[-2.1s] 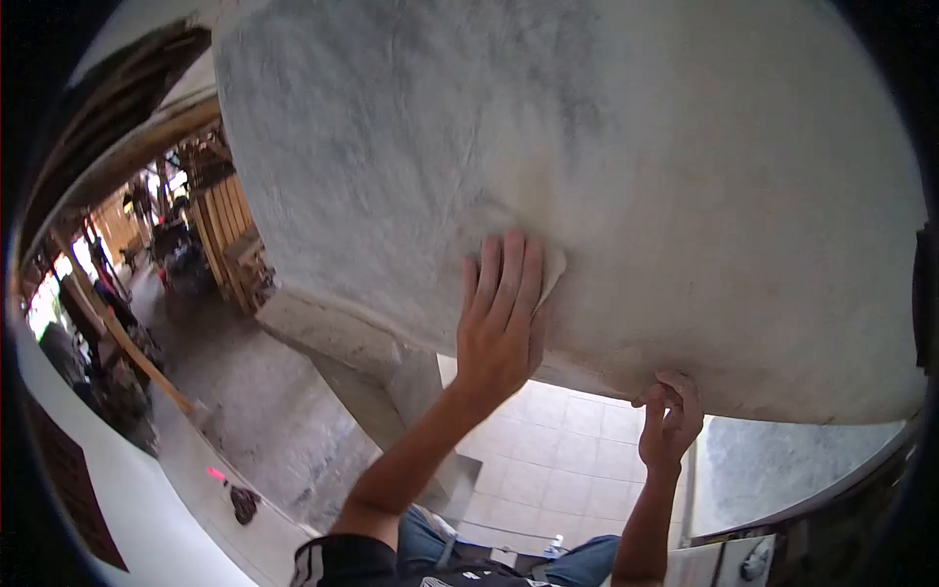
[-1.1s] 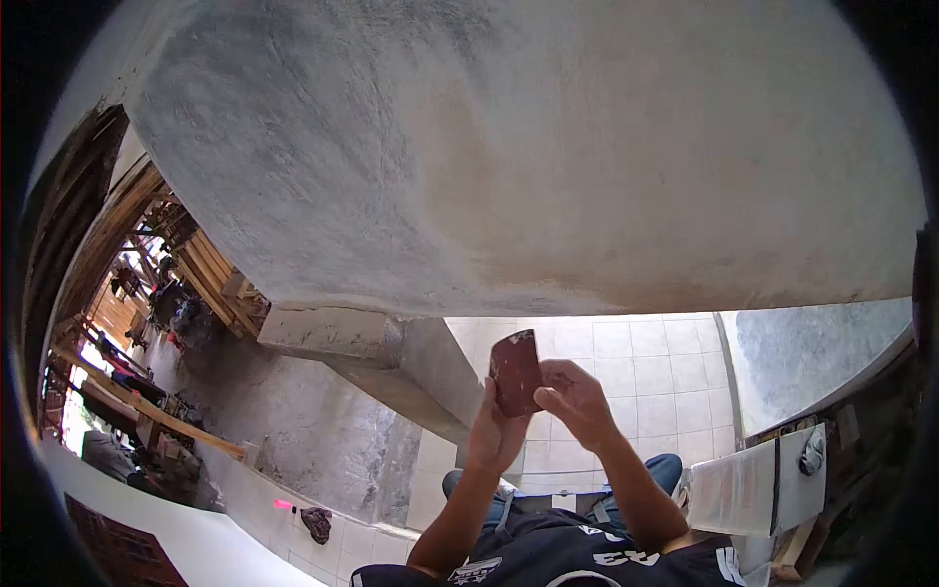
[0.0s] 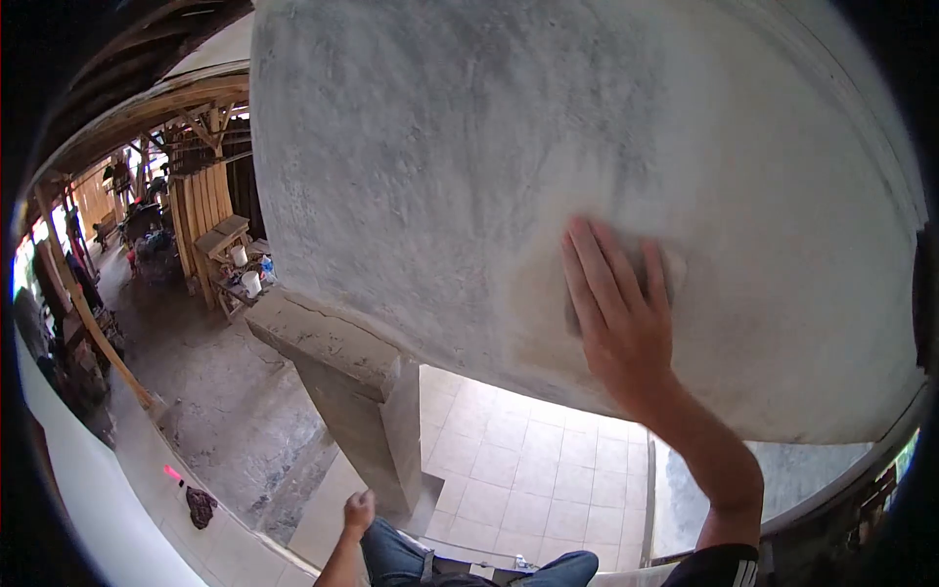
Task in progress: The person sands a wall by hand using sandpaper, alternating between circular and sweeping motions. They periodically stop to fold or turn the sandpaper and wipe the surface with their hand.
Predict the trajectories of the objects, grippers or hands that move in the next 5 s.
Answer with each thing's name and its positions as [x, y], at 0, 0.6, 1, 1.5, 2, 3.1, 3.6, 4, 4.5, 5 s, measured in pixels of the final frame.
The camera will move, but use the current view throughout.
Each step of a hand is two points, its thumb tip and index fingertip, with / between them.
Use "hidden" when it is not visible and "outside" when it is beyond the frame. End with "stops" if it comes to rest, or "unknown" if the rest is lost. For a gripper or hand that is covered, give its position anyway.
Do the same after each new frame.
brown sandpaper sheet with pale backing: [624, 286] [589, 278] [581, 290] [545, 242] [540, 227] [587, 213] [609, 235] [618, 208] [624, 285] [603, 290]
left hand: [368, 496]/[367, 500] [336, 532]/[342, 542] [341, 529]/[344, 536] [347, 531]/[351, 535] [357, 534]/[359, 540] [363, 505]/[368, 515] [407, 492]/[404, 493] [443, 488]/[438, 489] [472, 492]/[468, 492] [506, 463]/[510, 456]
right hand: [587, 291]/[572, 244] [540, 273]/[532, 221] [526, 289]/[532, 234] [483, 257]/[495, 197] [479, 247]/[492, 195] [557, 232]/[547, 180] [562, 250]/[556, 199] [573, 235]/[569, 181] [592, 278]/[587, 233] [572, 287]/[567, 244]

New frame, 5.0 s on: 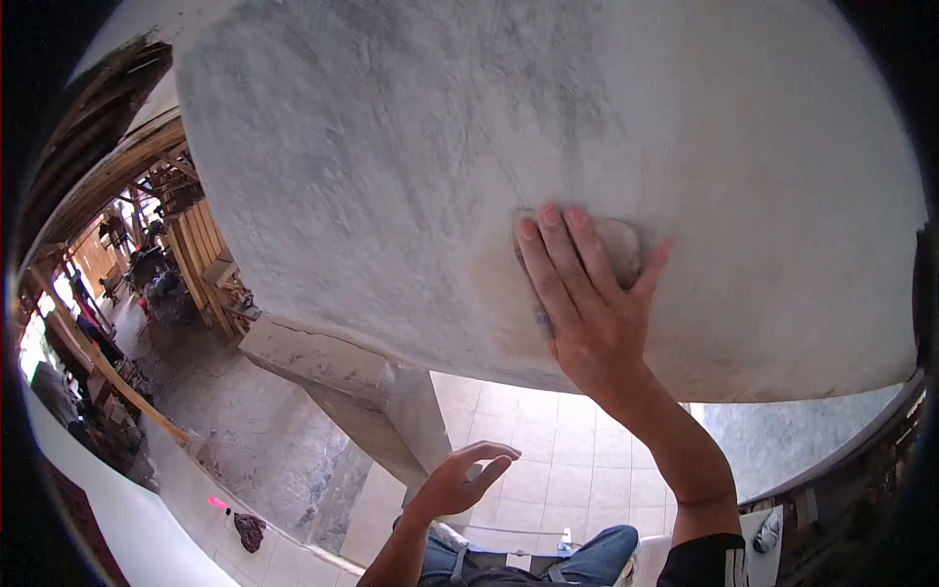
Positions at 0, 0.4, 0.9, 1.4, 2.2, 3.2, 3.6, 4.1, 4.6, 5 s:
brown sandpaper sheet with pale backing: [578, 269] [538, 182] [561, 213] [495, 207] [482, 156] [477, 221] [475, 244] [461, 153] [510, 193] [516, 212]
left hand: [511, 463]/[516, 454] [626, 348]/[594, 252] [644, 250]/[594, 159] [557, 222]/[533, 155] [541, 176]/[516, 107] unknown
right hand: [542, 269]/[524, 221] [504, 233]/[487, 166] [657, 351]/[658, 338] [675, 419]/[676, 407] [600, 468]/[595, 453] [514, 570]/[517, 551] [523, 567]/[512, 548] stops

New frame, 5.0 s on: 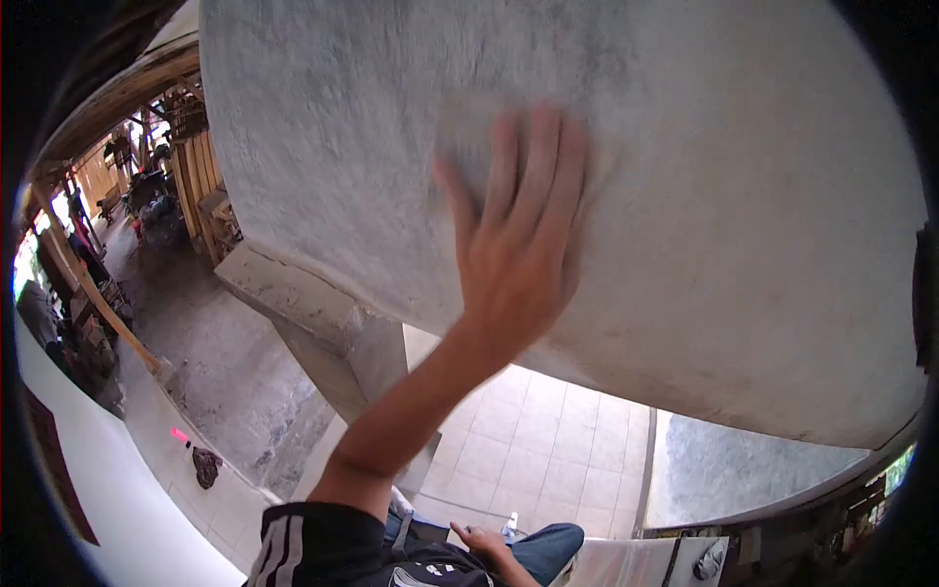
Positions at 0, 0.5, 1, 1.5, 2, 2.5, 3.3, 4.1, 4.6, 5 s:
brown sandpaper sheet with pale backing: [516, 158] [501, 205] [493, 127] [450, 169] [444, 253] [449, 237] [474, 192] [465, 178] [440, 145] [434, 140]
left hand: [579, 189]/[575, 116] [553, 229]/[548, 164] [547, 181]/[533, 107] [507, 218]/[488, 153] [494, 258]/[476, 206] [499, 256]/[486, 201] [527, 234]/[517, 171] [521, 218]/[506, 157] [495, 251]/[474, 201] [469, 208]/[446, 178]
right hand: [470, 543]/[456, 521] [473, 541]/[451, 524] [467, 542]/[454, 523] [467, 542]/[452, 523] [464, 536]/[457, 521] [452, 532]/[461, 530] [463, 539]/[456, 524] [462, 539]/[458, 523] [453, 528]/[467, 534] [456, 526]/[469, 537]

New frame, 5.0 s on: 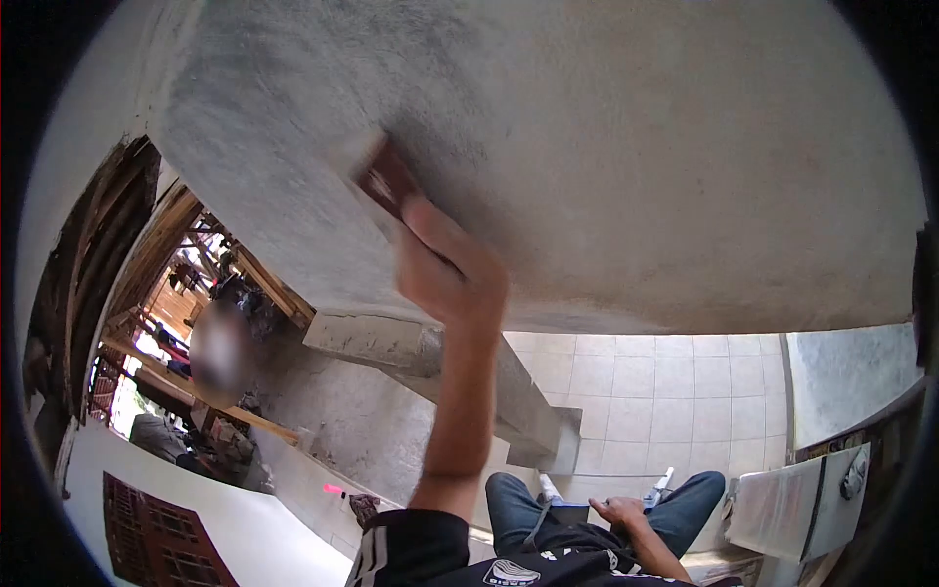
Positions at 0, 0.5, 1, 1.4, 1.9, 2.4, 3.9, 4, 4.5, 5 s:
brown sandpaper sheet with pale backing: [380, 176] [452, 266] [383, 176] [413, 195] [528, 271] [601, 383] [567, 253] [576, 283] [535, 285] [500, 271]
left hand: [437, 217]/[415, 198] [436, 265]/[457, 247] [439, 233]/[435, 225] [489, 249]/[450, 212] [554, 286]/[531, 244] [589, 412]/[597, 394] [566, 432]/[591, 443] [557, 434]/[581, 444] [531, 437]/[545, 443] [451, 453]/[460, 459]
right hand: [592, 503]/[609, 510] [592, 502]/[608, 507] [591, 501]/[609, 508] [591, 502]/[607, 506] [605, 507]/[604, 498] [609, 444]/[600, 435] [546, 281]/[507, 242] [549, 289]/[512, 252] [507, 287]/[474, 248] [459, 273]/[446, 218]

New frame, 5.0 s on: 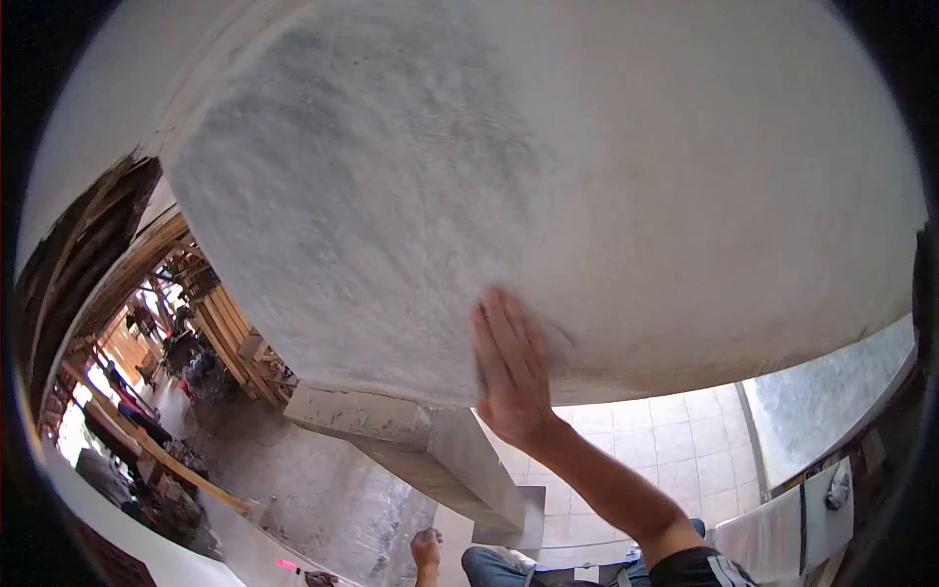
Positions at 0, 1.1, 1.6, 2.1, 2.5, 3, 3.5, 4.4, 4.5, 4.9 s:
brown sandpaper sheet with pale backing: [518, 352] [503, 343] [512, 377] [516, 374] [517, 370] [510, 365] [537, 394] [527, 360] [525, 345] [522, 355]
left hand: [430, 528]/[438, 534] [443, 585]/outside outside outside [443, 575]/[449, 580] [481, 387]/[492, 387] [516, 377]/[515, 393] [498, 327]/[489, 364] [495, 315]/[485, 353] [502, 332]/[483, 364]
right hand: [478, 354]/[476, 307] [469, 358]/[466, 315] [478, 379]/[468, 338] [477, 373]/[464, 334] [485, 377]/[467, 340] [508, 399]/[488, 373] [544, 375]/[576, 378] [529, 327]/[572, 332] [532, 318]/[571, 324] [537, 332]/[574, 330]

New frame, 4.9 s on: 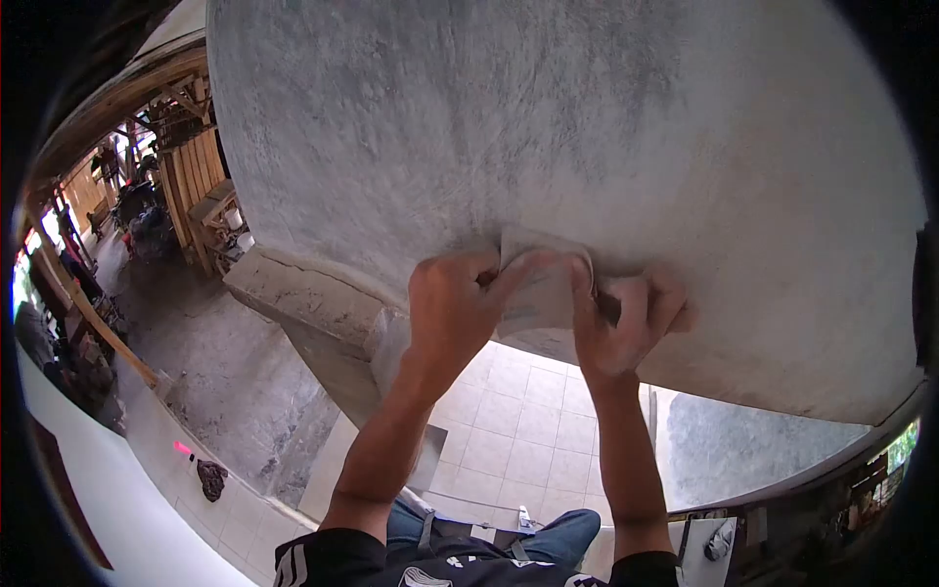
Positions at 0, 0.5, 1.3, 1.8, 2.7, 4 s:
brown sandpaper sheet with pale backing: [543, 286] [539, 242] [557, 240] [557, 223] [537, 256] [527, 286]
left hand: [532, 254]/[494, 281] [529, 212]/[489, 251] [553, 215]/[507, 253] [553, 196]/[507, 240] [530, 225]/[491, 265] [523, 249]/[489, 287]
right hand: [567, 268]/[605, 281] [563, 232]/[606, 242] [582, 224]/[623, 258] [579, 211]/[625, 244] [560, 230]/[605, 258] [556, 254]/[594, 276]

